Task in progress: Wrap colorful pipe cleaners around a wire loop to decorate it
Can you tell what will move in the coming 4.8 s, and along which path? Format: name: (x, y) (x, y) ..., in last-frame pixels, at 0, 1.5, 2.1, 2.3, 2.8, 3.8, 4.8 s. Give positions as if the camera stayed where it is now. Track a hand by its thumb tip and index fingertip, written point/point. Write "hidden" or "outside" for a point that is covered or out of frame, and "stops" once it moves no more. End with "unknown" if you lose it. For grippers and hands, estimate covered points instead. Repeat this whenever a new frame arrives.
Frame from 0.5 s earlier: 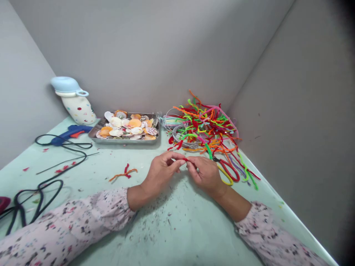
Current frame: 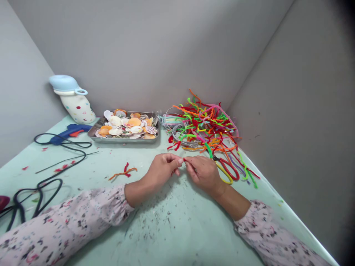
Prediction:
wire loop wrapped in colorful pipe cleaners: (198, 149) (195, 146) (188, 141) (186, 138) stops
left hand: (184, 159)/(184, 164) (181, 160)/(181, 165) (179, 163)/(177, 165) (178, 160)/(177, 162) (182, 161)/(181, 164) (180, 154)/(182, 156) (177, 149)/(177, 154)
right hand: (188, 164)/(184, 160) (187, 164)/(182, 160) (186, 163)/(182, 155) (190, 161)/(185, 154) (194, 152)/(190, 156) (187, 156)/(183, 159) (188, 154)/(187, 159)

